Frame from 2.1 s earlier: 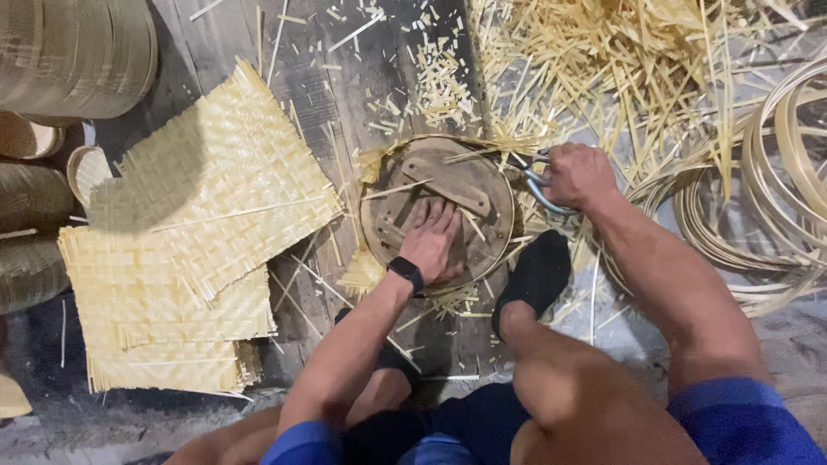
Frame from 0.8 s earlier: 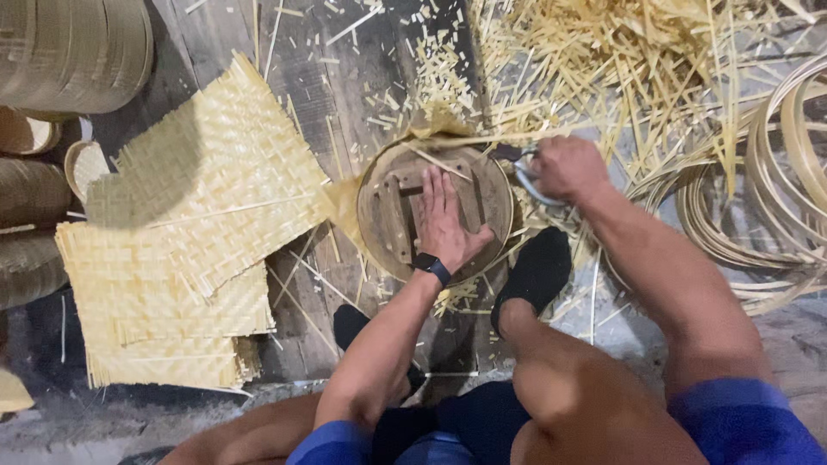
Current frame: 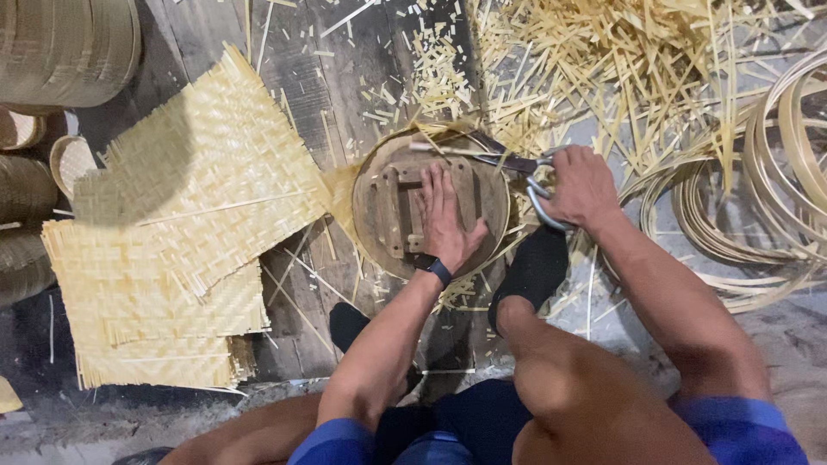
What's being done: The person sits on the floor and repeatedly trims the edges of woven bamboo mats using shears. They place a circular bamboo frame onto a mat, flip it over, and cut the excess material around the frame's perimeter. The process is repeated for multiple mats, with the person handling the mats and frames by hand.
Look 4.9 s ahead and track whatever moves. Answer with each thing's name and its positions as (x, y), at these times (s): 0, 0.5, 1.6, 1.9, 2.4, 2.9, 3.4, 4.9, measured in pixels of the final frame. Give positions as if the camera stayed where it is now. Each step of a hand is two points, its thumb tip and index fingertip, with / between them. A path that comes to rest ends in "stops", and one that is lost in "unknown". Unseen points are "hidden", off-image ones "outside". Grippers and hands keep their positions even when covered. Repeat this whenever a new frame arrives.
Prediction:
metal shears with grey handles: (527, 167) (513, 154) (537, 153) (539, 157) (539, 150) (577, 98) (589, 121) (589, 121)
round wooden mold: (430, 204) (437, 206) (436, 202) (439, 206) (439, 210) (441, 208) (444, 210) (444, 183)
round woven bamboo tray with rim: (430, 204) (437, 203) (436, 200) (439, 206) (439, 210) (441, 208) (444, 210) (444, 184)
left hand: (480, 223)/(442, 169) (468, 255)/(473, 190) (478, 253)/(459, 196) (468, 269)/(467, 209) (436, 281)/(463, 226) (437, 276)/(464, 232) (452, 141)/(448, 130) (425, 258)/(417, 261)
right hand: (528, 187)/(556, 166) (524, 165)/(549, 144) (551, 171)/(568, 162) (539, 166)/(566, 165) (552, 168)/(573, 151) (581, 124)/(598, 119) (503, 190)/(509, 191) (520, 200)/(526, 202)

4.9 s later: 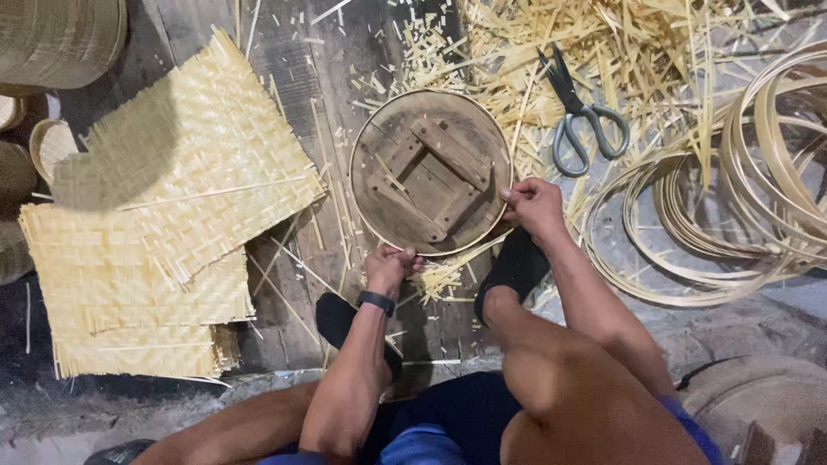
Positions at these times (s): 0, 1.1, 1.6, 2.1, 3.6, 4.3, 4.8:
round wooden mold: (430, 172) (552, 222) (456, 196) (505, 162) (341, 160) hidden hidden
round woven bamboo tray with rim: (430, 173) (412, 138) hidden hidden hidden hidden hidden
woven bamboo mat: (207, 158) (207, 158) (216, 180) (371, 148) (435, 155) (409, 156) (402, 142)
left hand: (410, 247)/(402, 250) (380, 209)/(387, 215) (277, 216)/(264, 195) (395, 232)/(392, 228) (366, 214)/(362, 219) (346, 189)/(323, 200) (340, 181)/(306, 173)
right hand: (505, 190)/(511, 192) (610, 239)/(576, 194) (520, 187)/(485, 167) (528, 190)/(511, 183) (414, 216)/(412, 179) (635, 148)/(669, 122) (821, 231)/outside

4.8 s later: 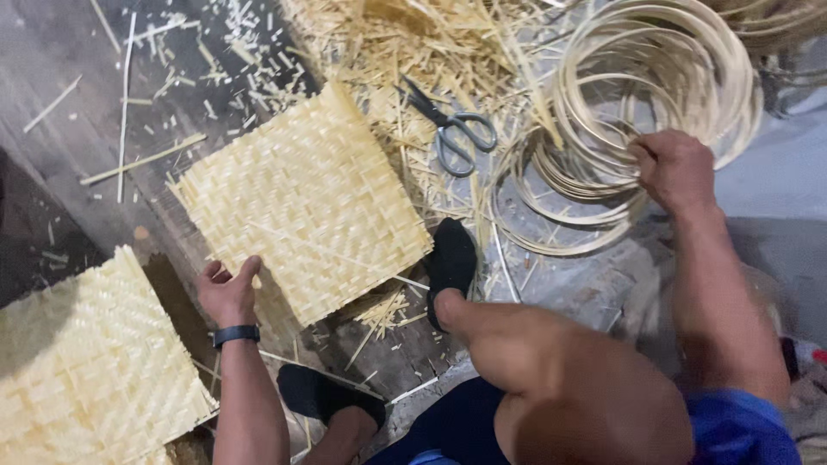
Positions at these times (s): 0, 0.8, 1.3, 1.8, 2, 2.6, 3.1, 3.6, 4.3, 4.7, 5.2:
woven bamboo mat: (304, 204) (313, 221) (313, 221) (313, 221) (313, 221) (313, 221) (313, 221) (313, 221) (303, 207) (315, 217) (322, 219)
circular bamboo hoop: (642, 90) (387, 259) (324, 259) (301, 226) (304, 226) (314, 220) (314, 215) (315, 221) (309, 212) (314, 218) (321, 220)
left hand: (254, 259)/(216, 265) (296, 262)/(306, 220) (179, 308)/(212, 305) (189, 283)/(209, 285) (211, 269)/(221, 272) (247, 262)/(239, 259) (250, 260)/(246, 259) (242, 244)/(230, 242) (253, 154)/(259, 153) (265, 149)/(271, 166) (266, 154)/(265, 172)
right hand: (630, 154)/(635, 150) (461, 280)/(450, 265) (400, 161)/(381, 136) (384, 172)/(378, 151) (379, 178)/(376, 158) (376, 177)/(377, 167) (381, 177)/(383, 168) (372, 188)/(374, 173) (290, 209)/(279, 181) (280, 138)/(303, 145) (319, 133)/(335, 152)

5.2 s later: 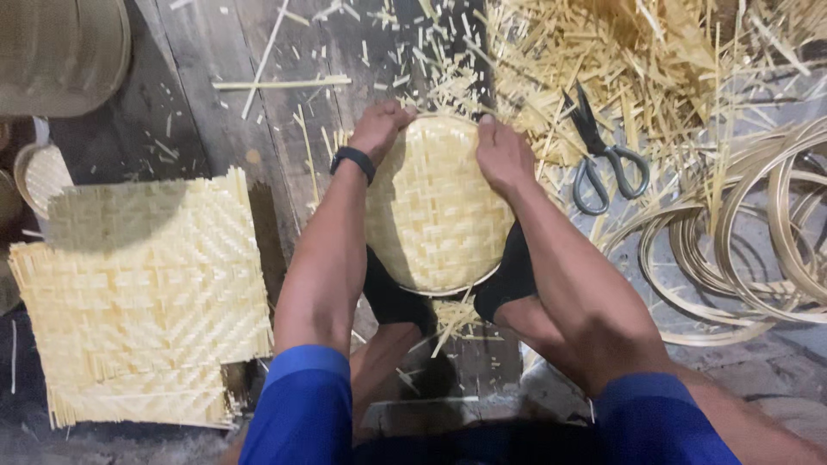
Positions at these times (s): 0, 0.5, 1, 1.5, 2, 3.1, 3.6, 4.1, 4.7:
metal shears with grey handles: (598, 152) (598, 152) (598, 152) (598, 152) (598, 152) (598, 152) (580, 193) (529, 227) (543, 212)
round wooden mold: hidden hidden hidden hidden (439, 210) (456, 254) (443, 238) (435, 231) (436, 229)
woven bamboo mat: (438, 203) (439, 213) (413, 181) (430, 183) (436, 224) (446, 237) (430, 225) (423, 221) (423, 220)
circular bamboo hoop: (438, 204) (439, 211) (410, 192) (430, 204) (439, 255) (456, 255) (443, 238) (435, 231) (436, 229)
left hand: (412, 113)/(400, 129) (348, 159)/(361, 188) (312, 161)/(311, 165) (325, 200)/(335, 203) (296, 224)/(322, 214) (437, 266)/(410, 233) (492, 248)/(464, 198) (480, 250)/(476, 206) (474, 268)/(484, 218)
right hand: (485, 117)/(485, 141) (360, 147)/(400, 151) (454, 152)/(460, 119) (525, 206)/(536, 195) (601, 188)/(549, 193) (491, 245)/(492, 213) (575, 227)/(588, 216) (531, 248)/(551, 233) (540, 229)/(556, 216)

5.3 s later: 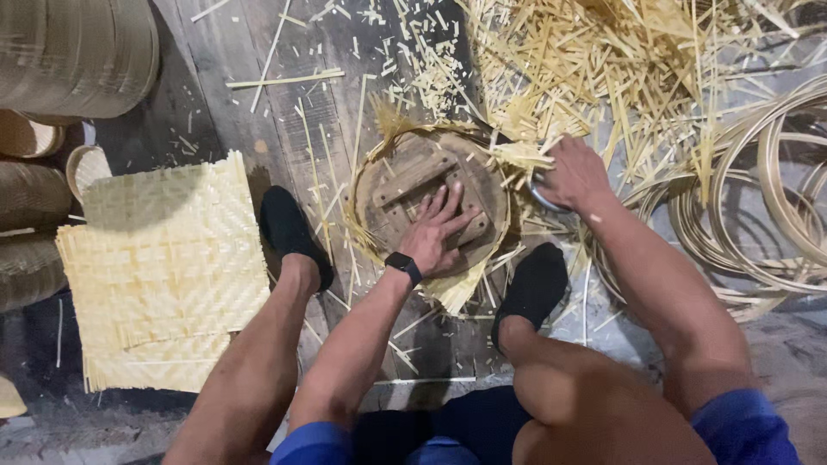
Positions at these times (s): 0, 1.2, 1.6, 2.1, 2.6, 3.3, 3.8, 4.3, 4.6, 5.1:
metal shears with grey handles: (532, 178) (527, 180) (526, 171) (513, 169) (496, 168) (510, 167) (500, 165) (480, 163) (503, 170) (486, 160)
round wooden mold: (430, 201) (423, 208) (423, 211) (425, 213) (418, 216) (423, 219) (422, 217) (414, 218) (413, 217) (421, 219)
woven bamboo mat: (430, 201) (423, 208) (423, 211) (425, 213) (418, 216) (420, 219) (420, 216) (414, 216) (413, 214) (421, 218)
circular bamboo hoop: (430, 201) (423, 208) (423, 211) (425, 213) (418, 216) (423, 219) (422, 217) (414, 218) (413, 217) (421, 219)
left hand: (452, 254)/(478, 208) (472, 237)/(444, 196) (464, 257)/(450, 208) (450, 272)/(454, 221) (460, 211)/(399, 184) (467, 248)/(435, 188) (450, 263)/(451, 198) (464, 215)/(409, 195) (459, 239)/(418, 198) (453, 263)/(434, 208)
right hand: (536, 182)/(560, 159) (526, 195)/(541, 183) (529, 186)/(546, 173) (518, 181)/(533, 161) (501, 182)/(525, 155) (524, 185)/(537, 169) (505, 176)/(524, 154) (495, 178)/(522, 179) (508, 182)/(529, 173) (503, 174)/(522, 152)

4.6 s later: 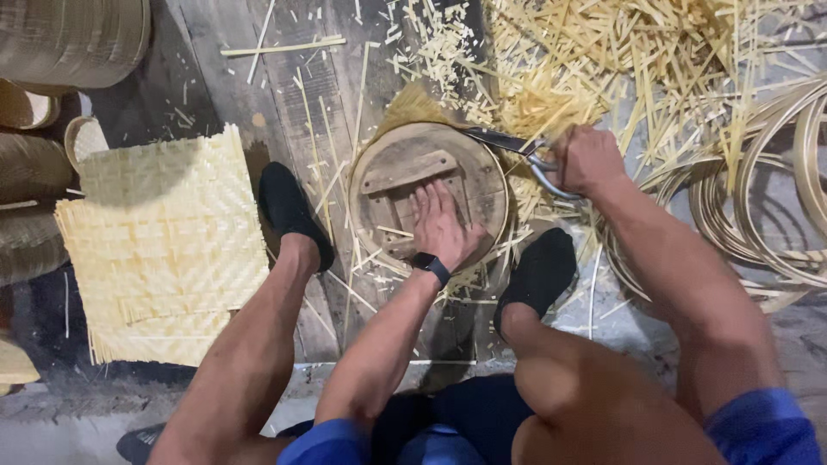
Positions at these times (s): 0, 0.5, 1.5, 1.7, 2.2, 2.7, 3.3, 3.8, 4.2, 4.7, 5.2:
metal shears with grey handles: (527, 150) (509, 139) (522, 149) (522, 144) (534, 143) (596, 79) (644, 86) (592, 108) stops
round wooden mold: (429, 199) (437, 201) (441, 205) (443, 208) (446, 211) (447, 210) (443, 206) (439, 213) (440, 212) (447, 210) (457, 187)
woven bamboo mat: (429, 196) (437, 200) (441, 205) (443, 208) (446, 211) (447, 210) (443, 206) (439, 213) (440, 212) (447, 210) (457, 187)
circular bamboo hoop: (429, 199) (437, 201) (441, 205) (443, 208) (446, 211) (447, 210) (443, 206) (439, 213) (440, 212) (447, 210) (457, 187)
left hand: (477, 223)/(435, 179) (470, 248)/(452, 190) (442, 255)/(463, 209) (445, 255)/(469, 216) (441, 256)/(471, 229) (446, 263)/(472, 230) (459, 143)/(457, 126) (461, 139)/(455, 130) (439, 132)/(431, 129) (375, 185)/(369, 192) (428, 259)/(423, 263)
right hand: (533, 162)/(556, 152) (528, 153)/(550, 129) (525, 165)/(550, 150) (526, 157)/(547, 132) (540, 156)/(557, 134) (577, 110)/(602, 108) (624, 109)/(637, 114) (509, 179)/(516, 176) (504, 185)/(514, 186) (519, 200)/(525, 195) (532, 204)/(535, 205)

